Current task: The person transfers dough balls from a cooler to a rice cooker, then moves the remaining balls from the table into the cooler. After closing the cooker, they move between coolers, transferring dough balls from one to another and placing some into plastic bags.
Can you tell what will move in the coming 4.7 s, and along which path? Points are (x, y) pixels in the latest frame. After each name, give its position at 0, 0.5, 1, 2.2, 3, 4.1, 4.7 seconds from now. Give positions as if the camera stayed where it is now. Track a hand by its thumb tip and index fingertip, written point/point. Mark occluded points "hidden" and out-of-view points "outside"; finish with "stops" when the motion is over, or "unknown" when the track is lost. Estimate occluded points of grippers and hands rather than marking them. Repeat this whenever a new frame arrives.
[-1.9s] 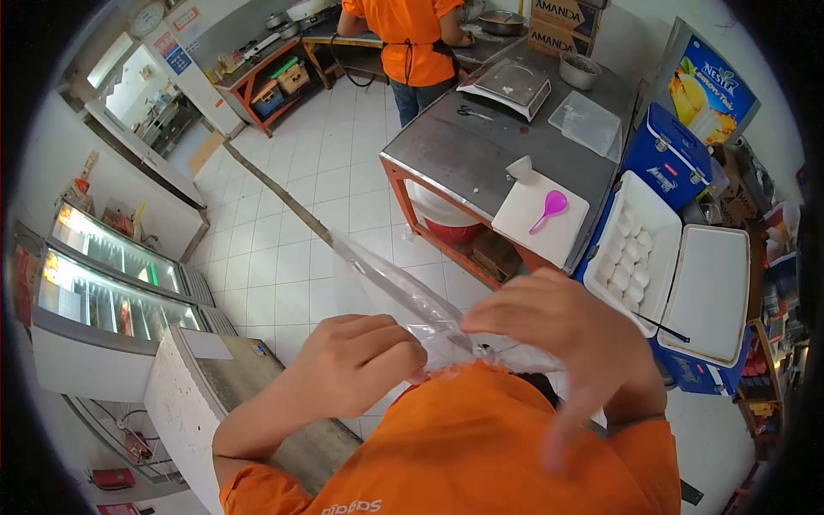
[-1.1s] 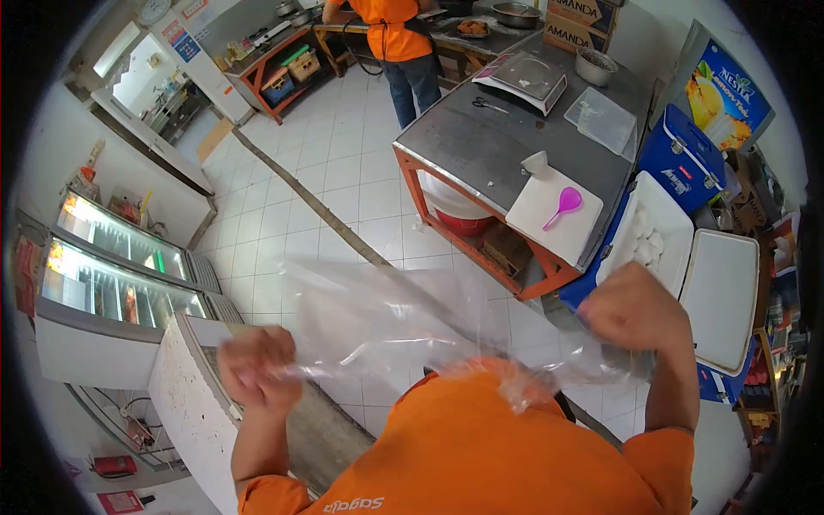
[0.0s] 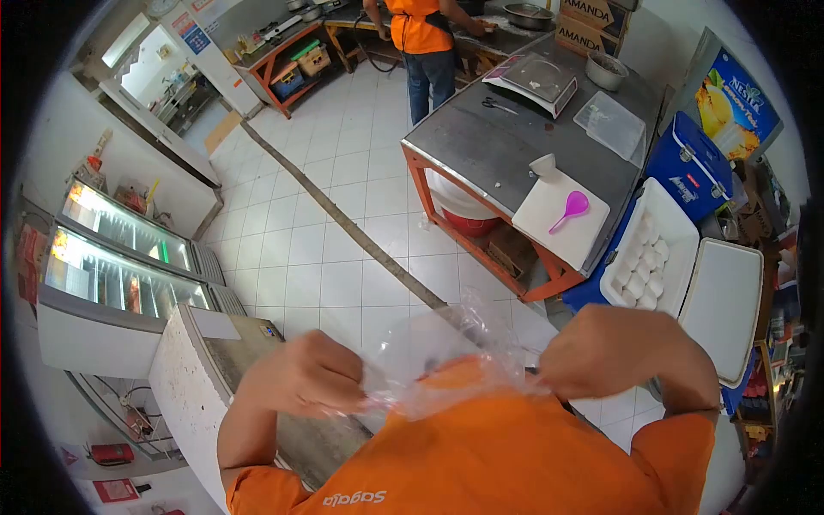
clear plastic sheet: (444, 360) (425, 321) (402, 394) (680, 269) (686, 220) (689, 245) (669, 240)
left hand: (357, 418)/(341, 405) (406, 380)/(360, 380) (307, 374)/(284, 367) (691, 259)/(697, 232) (687, 154)/(670, 130) (704, 188)/(707, 181) (696, 238)/(706, 224)
right hand: (556, 380)/(566, 372) (446, 366)/(473, 321) (509, 419)/(538, 412) (696, 302)/(716, 287) (717, 241)/(717, 236) (730, 266)/(726, 273) (690, 263)/(685, 263)

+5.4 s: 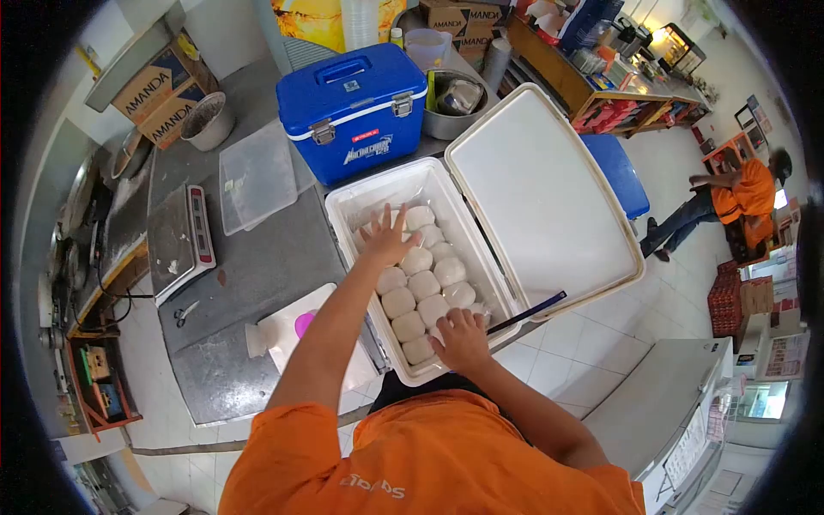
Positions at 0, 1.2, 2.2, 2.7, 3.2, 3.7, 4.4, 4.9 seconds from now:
large blue cooler with hinged lid: (615, 178) (615, 178) (615, 178) (615, 208) (627, 292) (618, 380) (651, 438) (680, 408)
dark grey round bin: hidden hidden (557, 261) (560, 278) (552, 343) (543, 409) (527, 412) (527, 412)
left hand: (422, 239)/(403, 207) (411, 215)/(400, 208) (620, 262)/(620, 242) (606, 267)/(609, 234) (601, 343)/(622, 319) (578, 418)/(604, 405) (583, 406)/(577, 391) (693, 321)/(702, 290)
right hand: (430, 342)/(441, 326) (464, 374)/(450, 343) (562, 260)/(561, 262) (556, 296)/(555, 289) (547, 360)/(550, 350) (526, 415)/(526, 405) (627, 480)/(620, 465) (599, 414)/(607, 408)

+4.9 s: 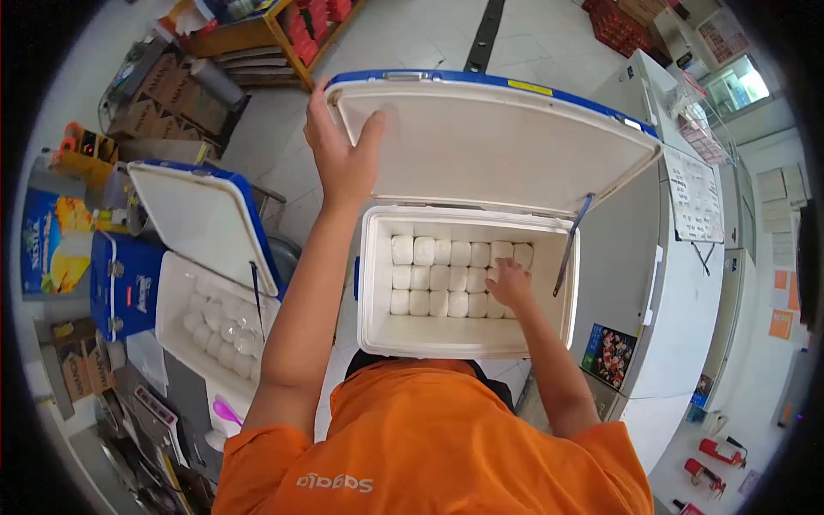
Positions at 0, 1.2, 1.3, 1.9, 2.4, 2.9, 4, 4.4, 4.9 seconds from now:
white dough ball: (442, 252) (442, 256) (459, 274) (222, 354) (254, 374) stops
white dough ball: (502, 252) (497, 255) (486, 255) (450, 278) (223, 339) (228, 352) (250, 332) stops
white dough ball: hidden hidden hidden hidden hidden hidden (398, 281) (398, 281) (408, 268)
left hand: (375, 120)/(326, 82) (440, 278)/(444, 261) (457, 290)/(450, 263) (227, 367)/(213, 350) (250, 382)/(248, 377) (227, 372)/(220, 358) (216, 365)/(207, 356) (278, 323)/(272, 305) (354, 301)/(346, 277)
right hand: (491, 281)/(502, 262) (491, 262)/(503, 248) (484, 261)/(495, 246) (448, 303)/(436, 268) (207, 350)/(209, 338) (206, 364)/(213, 353) (269, 321)/(267, 310) (404, 252)/(419, 245) (407, 274)/(416, 264)

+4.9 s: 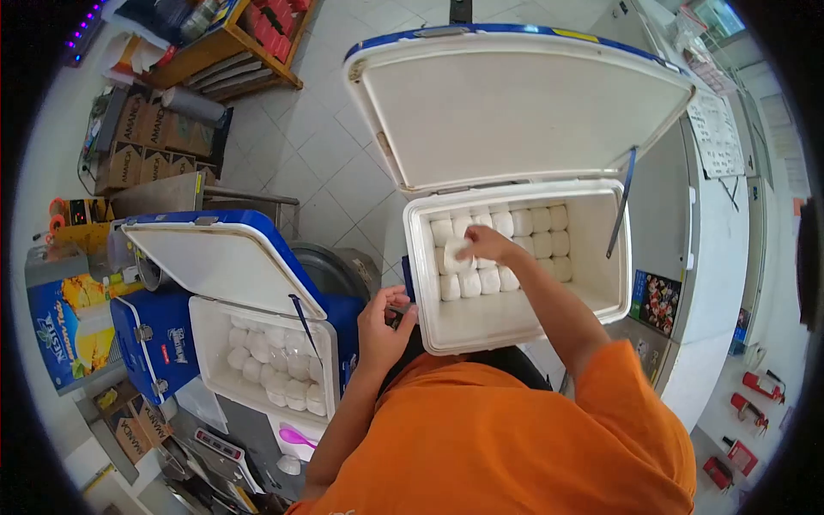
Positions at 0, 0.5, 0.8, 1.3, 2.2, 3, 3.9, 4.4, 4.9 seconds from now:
white dough ball: (457, 255) (430, 351) (357, 399) (253, 402) (231, 375) (234, 365) hidden hidden hidden
white dough ball: (465, 262) (462, 256) (447, 259) (464, 258) (313, 379) stops
white dough ball: (449, 287) (449, 287) (449, 287) (449, 287) hidden (454, 287) (351, 394) (318, 420) (296, 436)
white dough ball: hidden hidden hidden hidden hidden hidden (459, 283) (465, 288) (471, 294)
left hand: (418, 312)/(404, 288) (426, 376)/(423, 323) (350, 381)/(376, 360) (260, 418)/(244, 393) (259, 388)/(247, 375) (267, 381)/(249, 366) (365, 404)/(362, 358) unknown
right hand: (458, 263)/(464, 249) (463, 264)/(456, 250) (460, 269)/(452, 251) (471, 266)/(467, 247) (313, 382)/(307, 372) (468, 291)/(462, 276) (445, 262)/(449, 259) unknown

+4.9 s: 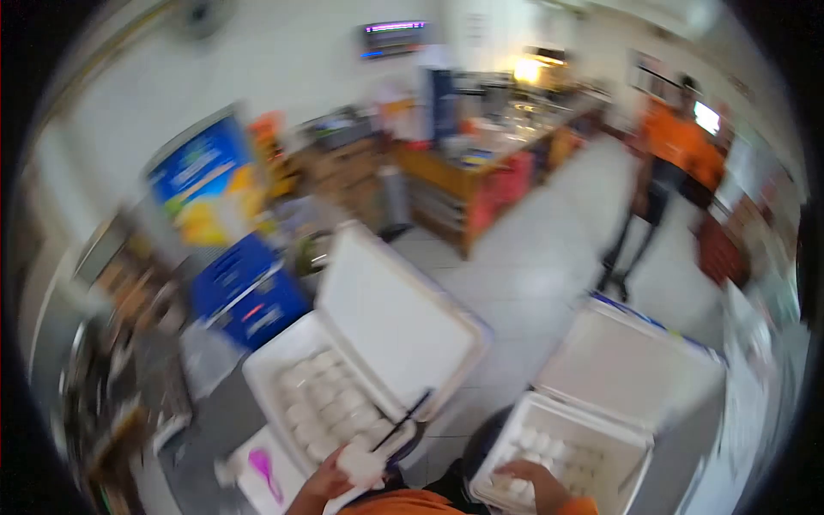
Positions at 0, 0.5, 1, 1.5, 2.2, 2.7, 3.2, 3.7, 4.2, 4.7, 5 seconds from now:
white dough ball: (360, 465) (350, 434) (341, 406) (337, 394) hidden hidden hidden hidden hidden hidden hidden
white dough ball: (502, 482) (494, 470) (506, 470) (524, 445) (334, 402) (338, 424) (329, 426) (347, 429) stops
white dough ball: (520, 487) (509, 481) (522, 483) (548, 457) (348, 419) (371, 420) (370, 416) stops
left hand: (350, 465)/(364, 444) (342, 457)/(357, 444) (323, 408)/(334, 386) (341, 389)/(330, 375) (330, 412)/(342, 388) (344, 426)/(332, 417) (350, 431)/(334, 426) (344, 434)/(337, 420) (341, 447)/(330, 431) (386, 439)/(382, 427) (400, 450)/(401, 446)
right hand: (503, 474)/(495, 473) (488, 475)/(491, 463) (497, 473)/(507, 460) (552, 469)/(547, 437) (344, 429)/(344, 410) (358, 411)/(349, 393) (346, 414)/(349, 410) (548, 452)/(549, 447) (519, 469)/(515, 456) (517, 494)/(518, 484) (524, 490)/(527, 477)

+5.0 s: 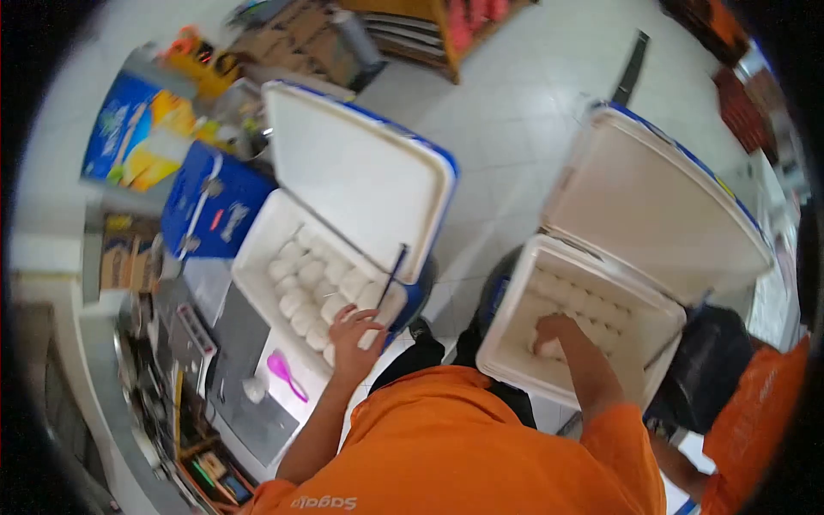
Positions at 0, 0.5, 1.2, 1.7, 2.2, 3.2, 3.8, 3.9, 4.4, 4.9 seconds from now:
white dough ball: (547, 348) (357, 357) (317, 294) (319, 295) (319, 295) hidden hidden hidden hidden hidden
white dough ball: (559, 349) (416, 377) (335, 272) (336, 273) (336, 273) hidden hidden hidden hidden hidden
white dough ball: (541, 281) (541, 281) (541, 281) (541, 281) (541, 281) (527, 283) (573, 328) (564, 331) (398, 367) (450, 384)
white dough ball: (558, 290) (558, 290) (558, 290) (558, 290) (558, 290) (564, 310) (626, 367) (629, 386) (477, 467) (566, 484)
left hand: (382, 333)/(380, 328) (369, 385)/(382, 325) (315, 296)/(310, 286) (330, 356)/(330, 338) outside (528, 298)/(531, 284) (552, 336)/(560, 315) (543, 346)/(553, 321) (381, 366)/(405, 341) (423, 396)/(447, 373)
right hand: (542, 356)/(546, 337) (423, 404)/(387, 366) (329, 272)/(331, 270) (403, 316)/(404, 303) (558, 306)/(556, 301) (531, 324)/(532, 319) (589, 372)/(604, 345) (596, 379)/(612, 349) (497, 433)/(508, 415) (558, 446)/(569, 423)

